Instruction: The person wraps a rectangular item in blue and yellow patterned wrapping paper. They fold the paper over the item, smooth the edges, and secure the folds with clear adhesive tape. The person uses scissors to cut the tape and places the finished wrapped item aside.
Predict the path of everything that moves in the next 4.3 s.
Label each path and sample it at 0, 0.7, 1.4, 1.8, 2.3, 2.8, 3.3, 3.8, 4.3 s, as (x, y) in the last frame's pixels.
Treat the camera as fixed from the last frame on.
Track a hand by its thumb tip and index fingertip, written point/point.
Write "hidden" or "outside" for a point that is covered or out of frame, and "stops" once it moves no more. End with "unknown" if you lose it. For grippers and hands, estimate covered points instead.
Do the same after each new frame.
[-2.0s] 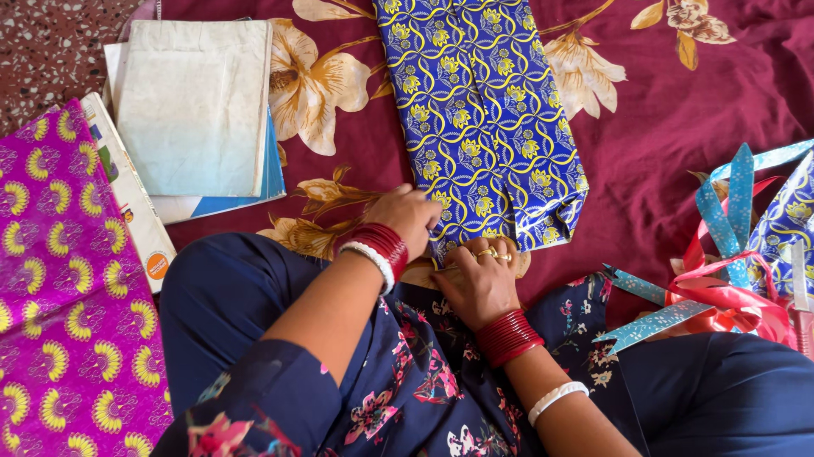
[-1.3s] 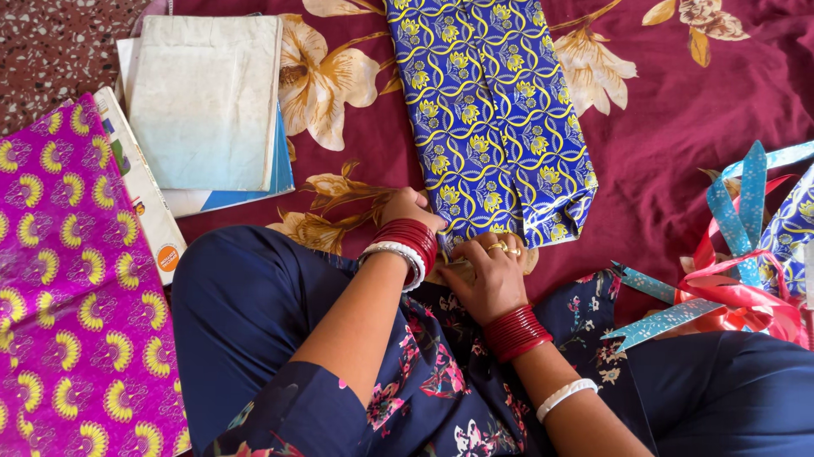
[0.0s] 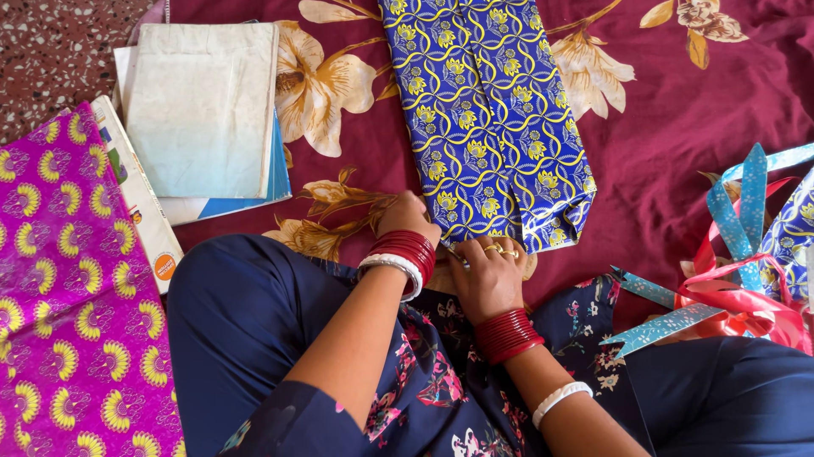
left hand: (431, 224)/(418, 206) (446, 235)/(442, 237) (446, 236)/(445, 240) (448, 235)/(447, 238) (449, 237)/(449, 236) (452, 237)/(451, 236) (452, 234)/(451, 232) (448, 231)/(447, 230) (446, 228)/(445, 229)
right hand: (450, 256)/(458, 251) (446, 267)/(466, 252) (462, 270)/(462, 245) (459, 266)/(461, 249) (461, 262)/(465, 245) (458, 261)/(465, 245) (462, 264)/(464, 258) (461, 264)/(462, 260) (451, 259)/(464, 246)

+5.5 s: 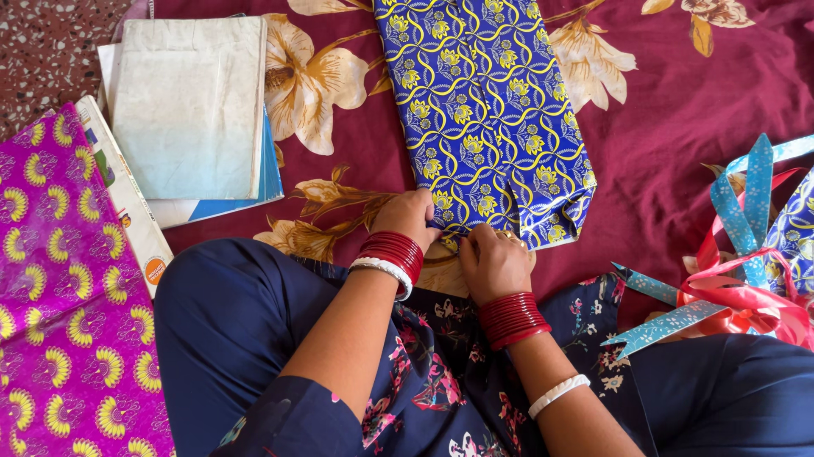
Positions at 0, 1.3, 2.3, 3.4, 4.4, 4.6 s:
blue and yellow paper-wrapped package: (485, 105) (482, 105) (477, 97) (474, 94) stops
left hand: (437, 234)/(426, 216) (446, 217)/(447, 220) (453, 239)/(449, 234) (432, 231)/(428, 234) (447, 232)/(459, 212) (447, 232)/(458, 212)
right hand: (463, 240)/(475, 245) (464, 231)/(476, 227) (601, 219)/(577, 197) (562, 229)/(549, 217) (553, 228)/(518, 206) (550, 228)/(516, 205)

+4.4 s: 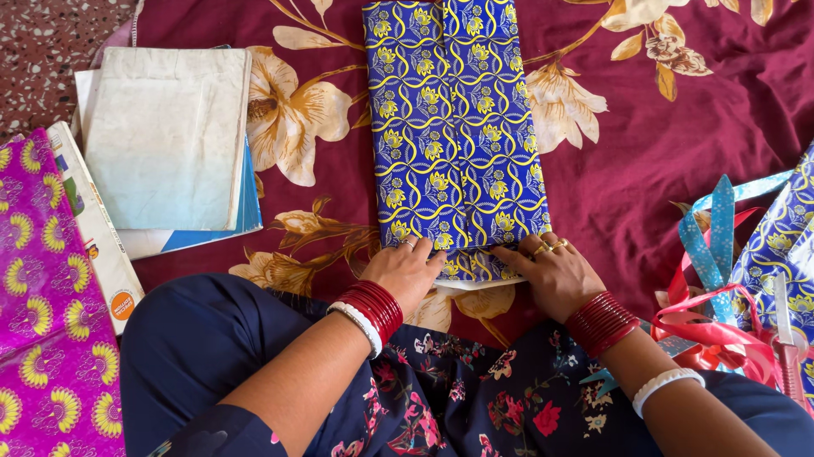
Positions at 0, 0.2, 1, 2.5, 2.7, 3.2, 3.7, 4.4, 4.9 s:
left hand: (426, 271)/(438, 250) (426, 271)/(437, 250) (416, 263)/(417, 251) (396, 225)/(394, 215) (400, 227)/(398, 219) (413, 234)/(408, 228) (417, 259)/(416, 261) stops
right hand: (530, 269)/(496, 247) (527, 269)/(494, 246) (532, 257)/(513, 238) (527, 220)/(532, 211) (526, 220)/(532, 211) (519, 242)/(532, 225) (523, 256)/(506, 239) (523, 263)/(499, 251) (519, 267)/(499, 253)

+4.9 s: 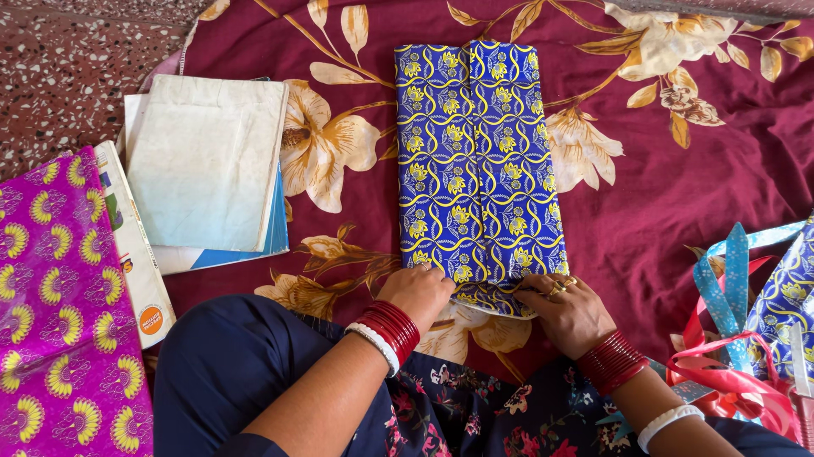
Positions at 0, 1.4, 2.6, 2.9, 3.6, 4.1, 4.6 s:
blue and yellow paper-wrapped package: (478, 170) (478, 162) (478, 159) (479, 159) (475, 158) (488, 173) (511, 197)
left hand: (440, 293)/(441, 294) (433, 282)/(441, 270) (428, 258)/(423, 260) (426, 258)/(422, 261) (423, 253)/(412, 238) (412, 250)/(397, 217) (419, 226)/(417, 225)
right hand: (539, 307)/(520, 292) (548, 289)/(540, 282) (544, 263)/(551, 250) (546, 251)/(555, 242) (539, 249)/(558, 235) (531, 273)/(564, 265) (511, 301)/(551, 294)

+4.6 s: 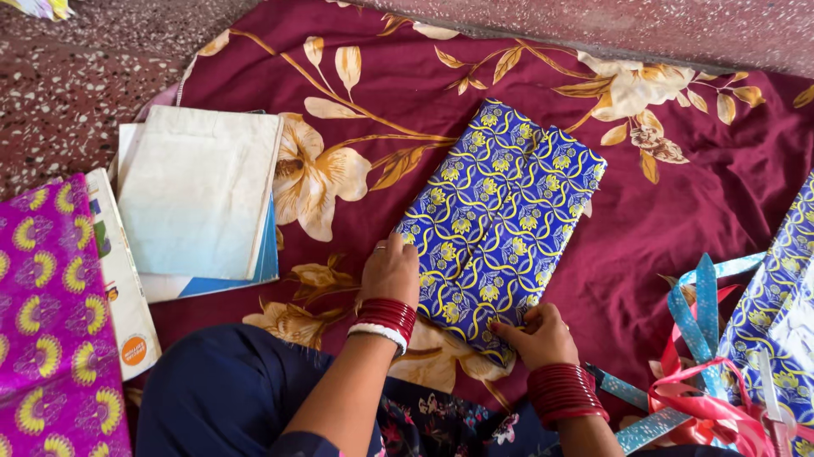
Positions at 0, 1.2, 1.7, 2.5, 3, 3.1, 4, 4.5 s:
left hand: (407, 254)/(405, 253) (424, 261)/(397, 227) stops
right hand: (493, 328)/(530, 322) (434, 315)/(462, 318) (461, 248)/(472, 212) (474, 216)/(485, 178) (578, 154)/(589, 166) (571, 156)/(583, 173) (535, 164)/(547, 134) (439, 220)/(442, 186)

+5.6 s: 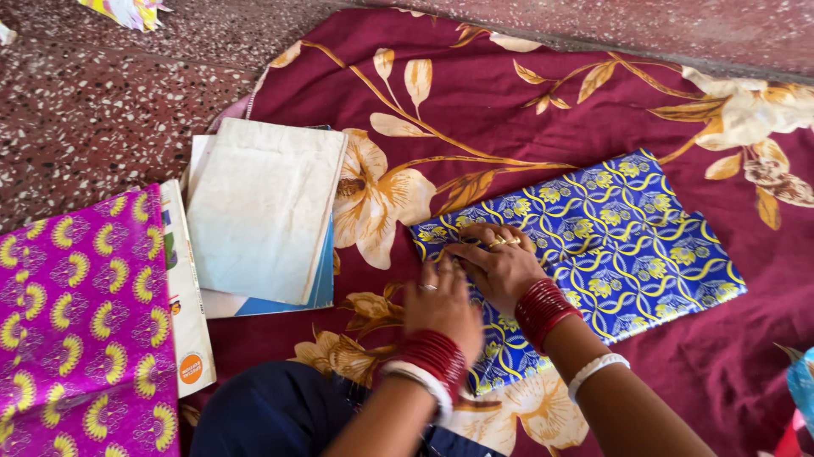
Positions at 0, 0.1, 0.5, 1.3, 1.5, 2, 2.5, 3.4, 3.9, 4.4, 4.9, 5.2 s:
left hand: (477, 307)/(454, 262) (468, 325)/(439, 260) (485, 356)/(451, 260) (490, 349)/(449, 258) (489, 348)/(449, 258) (490, 350)/(451, 255) (492, 354)/(456, 248) (490, 353)/(453, 249) (495, 352)/(457, 248) (494, 351)/(457, 248) (492, 352)/(457, 249) (469, 325)/(458, 251)
right hand: (465, 266)/(449, 247) (465, 268)/(450, 246) (463, 268)/(450, 242) (457, 265)/(448, 236) (457, 265)/(448, 237) (460, 269)/(448, 234) (529, 345)/(539, 301) (543, 376)/(562, 327) (538, 386)/(563, 325) (491, 409)/(501, 352) (487, 413)/(498, 353) (487, 418)/(497, 357)

